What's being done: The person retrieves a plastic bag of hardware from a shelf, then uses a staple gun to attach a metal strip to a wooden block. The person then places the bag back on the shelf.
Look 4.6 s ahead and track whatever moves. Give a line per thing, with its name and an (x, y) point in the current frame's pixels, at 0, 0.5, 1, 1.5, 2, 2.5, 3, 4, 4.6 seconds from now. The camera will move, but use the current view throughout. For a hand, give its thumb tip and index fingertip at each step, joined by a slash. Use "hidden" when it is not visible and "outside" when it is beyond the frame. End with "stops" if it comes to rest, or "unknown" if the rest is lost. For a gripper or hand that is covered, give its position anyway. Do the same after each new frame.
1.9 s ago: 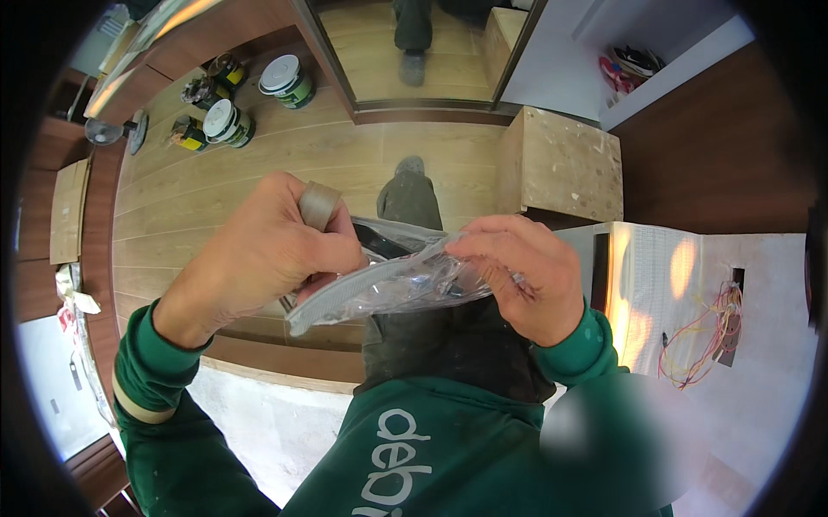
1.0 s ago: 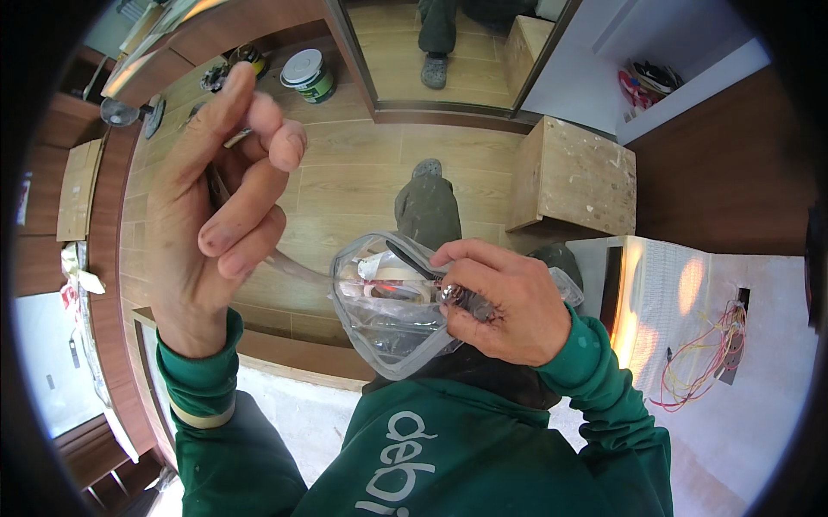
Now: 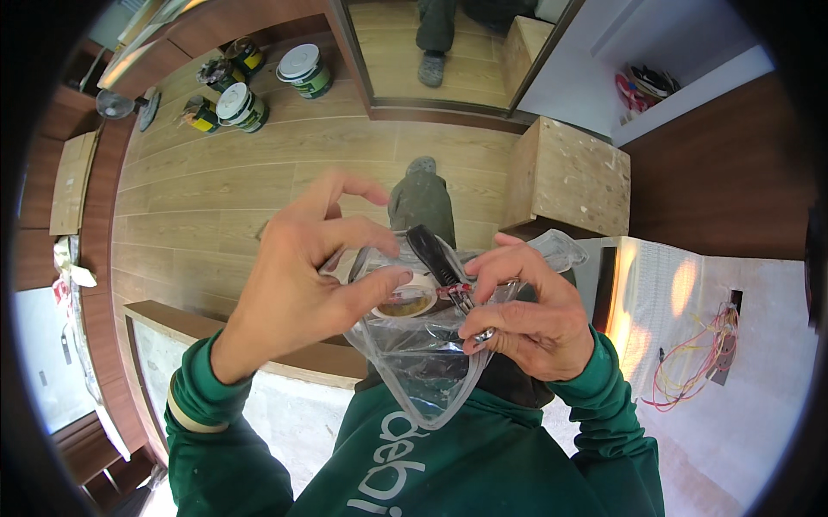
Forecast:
clear plastic zip bag: (424, 330) (444, 344) (456, 322) (454, 320) (449, 334) (443, 310) (442, 312) (468, 309) (442, 328)
black and chrome hole punch pliers: (453, 282) (459, 278) (456, 285) (442, 276) (440, 276) (405, 272) (432, 293) (483, 332) (450, 331)
brown perforated strip: (264, 231) (344, 252) (342, 246) (351, 250) (358, 261) (333, 266) (337, 257) (393, 272) (330, 266)
left hand: (385, 280)/(394, 244) (439, 312)/(455, 291) (438, 300)/(438, 286) (437, 299)/(443, 288) (448, 311)/(451, 296) (423, 308)/(427, 297) (424, 295)/(428, 285) (440, 336)/(443, 330) (405, 319)/(455, 269)
right hand: (473, 348)/(469, 328) (469, 344)/(469, 328) (489, 325)/(492, 309) (494, 275)/(494, 270) (483, 288)/(492, 282) (531, 272)/(533, 272) (524, 313)/(513, 300) (494, 342)/(500, 333) (461, 342)/(468, 321)

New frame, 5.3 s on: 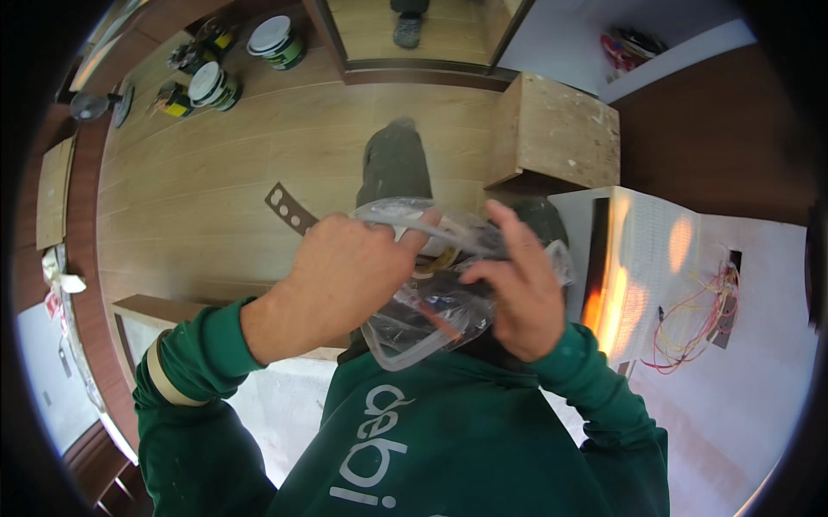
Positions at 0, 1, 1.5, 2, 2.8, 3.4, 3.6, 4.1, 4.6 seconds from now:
clear plastic zip bag: (427, 291) (272, 370) (221, 422) (229, 415) (196, 417) (196, 417) (196, 417) hidden hidden
black and chrome hole punch pliers: (468, 243) (312, 229) (176, 209) (368, 238) (459, 200) (482, 226) (472, 236) (495, 241) (514, 244)
brown perforated strip: (294, 213) (235, 295) (134, 433) (224, 469) (362, 185) (407, 166) (407, 167) (448, 199) (461, 202)
left hand: (390, 262)/(418, 215) (287, 274)/(294, 252) (168, 440)/(173, 399) (197, 458)/(210, 458) (353, 174)/(373, 140) (393, 157)/(423, 132) (393, 161)/(419, 135) (434, 195)/(454, 180) (430, 192)/(455, 188)
right hand: (480, 283)/(478, 269) (387, 220)/(361, 194) (200, 225)/(207, 236) (367, 130)/(332, 160) (474, 234)/(428, 196) (514, 267)/(453, 221) (487, 276)/(443, 245) (488, 312)/(462, 242) (519, 316)/(488, 258)

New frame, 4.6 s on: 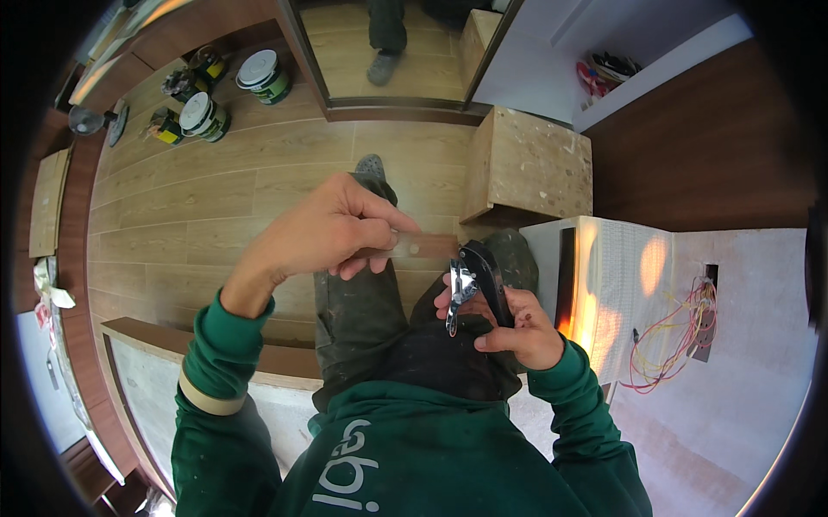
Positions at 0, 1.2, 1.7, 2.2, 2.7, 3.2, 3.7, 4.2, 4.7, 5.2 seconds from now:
black and chrome hole punch pliers: (471, 280) (534, 270) (540, 267) (616, 319) (609, 321) (622, 331) (646, 334) (624, 326) (622, 318) (624, 316)
brown perforated strip: (417, 244) (521, 239) (521, 247) (609, 300) (609, 304) (612, 287) (611, 281) (624, 277) (624, 292) (619, 295)
left hand: (387, 236)/(412, 231) (510, 235)/(523, 234) (516, 243)/(522, 243) (611, 301)/(600, 301) (609, 301)/(601, 304) (609, 283)/(604, 286) (605, 276)/(599, 280) (617, 273)/(615, 277) (623, 287)/(622, 290) (616, 289)/(617, 293)
right hand: (478, 348)/(447, 295) (521, 319)/(516, 278) (521, 302)/(522, 267) (604, 319)/(596, 320) (596, 319)/(588, 318) (613, 335)/(602, 330) (636, 332)/(654, 321) (611, 334)/(602, 329) (608, 326)/(599, 320) (611, 321)/(601, 315)

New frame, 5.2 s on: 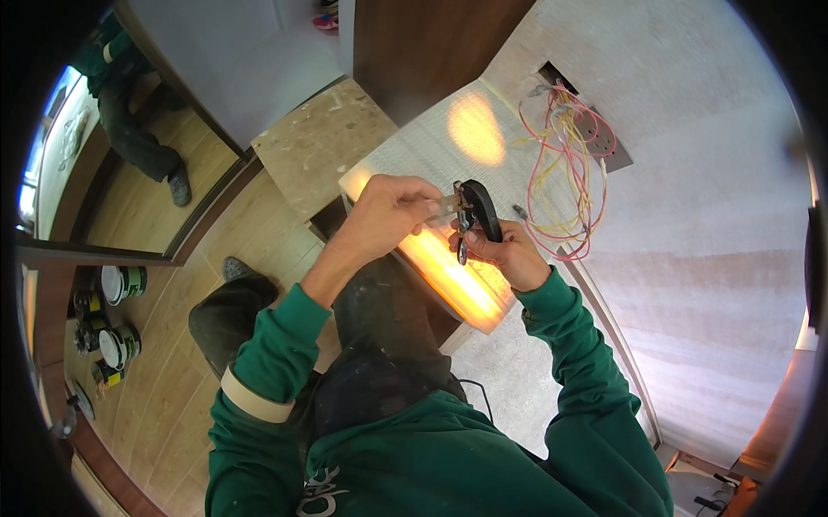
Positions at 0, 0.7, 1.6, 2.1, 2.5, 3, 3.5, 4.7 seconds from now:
black and chrome hole punch pliers: (475, 216) (478, 214) (486, 202) (540, 211) (487, 225) (468, 216) (462, 207) (456, 234)
brown perforated strip: (442, 207) (443, 203) (450, 184) (402, 173) (422, 179) (424, 180) (415, 235) (421, 181)
left hand: (432, 207)/(440, 208) (434, 204)/(441, 204) (437, 184)/(440, 185) (391, 179)/(399, 175) (410, 189)/(417, 186) (408, 192)/(425, 176) (400, 228)/(416, 203) (407, 203)/(418, 184)
right hand: (462, 236)/(452, 236) (464, 229)/(459, 237) (473, 216)/(466, 217) (518, 216)/(514, 200) (478, 246)/(466, 235) (457, 240)/(447, 237) (454, 236)/(438, 220) (444, 269)/(430, 249)

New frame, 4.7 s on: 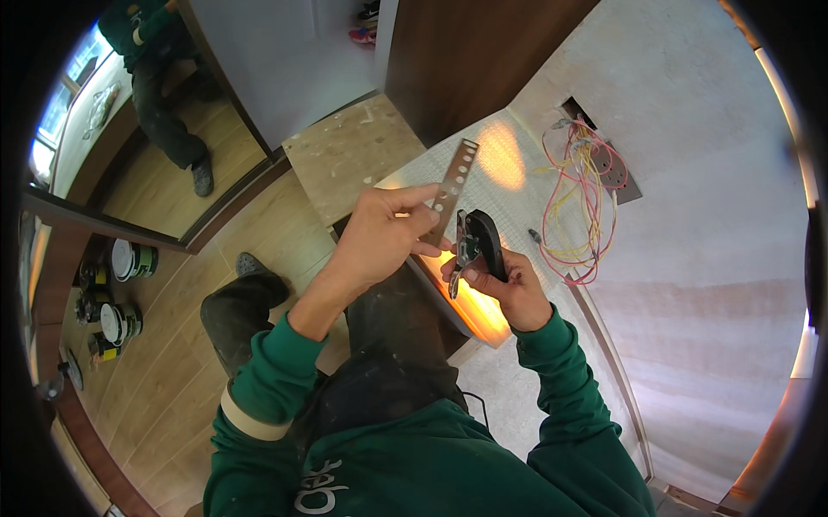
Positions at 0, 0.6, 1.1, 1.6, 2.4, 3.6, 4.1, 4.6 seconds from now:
black and chrome hole punch pliers: (476, 244) (472, 232) (464, 221) (471, 217) (496, 220) (526, 224) (496, 221) (474, 219)
brown perforated strip: (450, 191) (448, 212) (436, 218) (444, 209) (479, 193) (451, 178) (454, 174) (461, 177)
left hand: (436, 209)/(446, 194) (436, 212)/(443, 200) (434, 209)/(438, 203) (443, 203)/(442, 206) (462, 195)/(458, 199) (418, 199)/(419, 198) (424, 195)/(426, 191) (440, 190)/(447, 185)
right hand: (462, 275)/(450, 256) (460, 257)/(453, 250) (451, 245)/(445, 236) (451, 224)/(454, 238) (484, 231)/(478, 235) (513, 235)/(526, 205) (482, 238)/(479, 238) (461, 236)/(455, 241)

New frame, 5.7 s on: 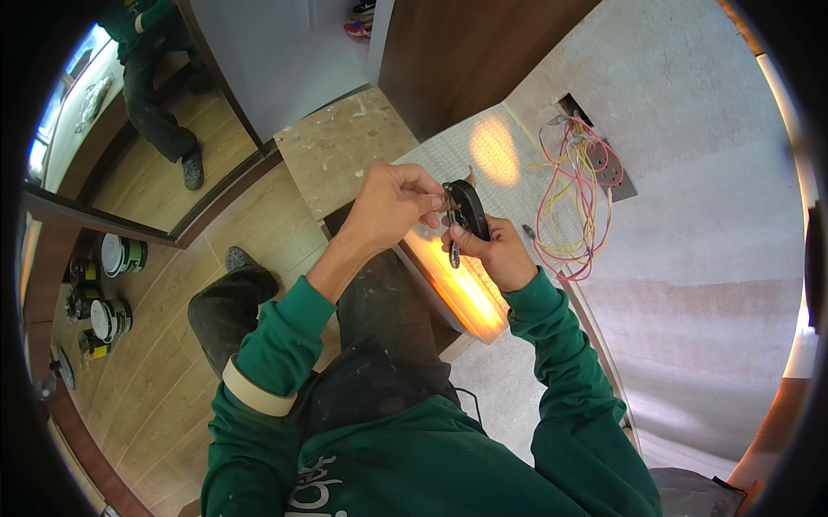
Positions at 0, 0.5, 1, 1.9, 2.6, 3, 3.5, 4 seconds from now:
black and chrome hole punch pliers: (464, 215) (472, 214) (481, 209) (521, 224) (525, 207) (510, 212) (503, 198) (465, 208)
brown perforated strip: (449, 198) (455, 208) (465, 203) (436, 178) (435, 178) (442, 170) (428, 187) (420, 187)
left hand: (437, 201)/(440, 198) (451, 203)/(452, 200) (460, 198)/(462, 198) (405, 194)/(411, 189) (404, 205)/(408, 202) (393, 191)/(403, 184) (362, 178)/(380, 172) (383, 178)/(397, 164)
right hand: (448, 229)/(443, 234) (453, 218)/(451, 228) (463, 211)/(456, 224) (505, 236)/(519, 210) (525, 212)/(507, 203) (519, 219)/(491, 204) (504, 207)/(480, 180) (451, 215)/(442, 195)

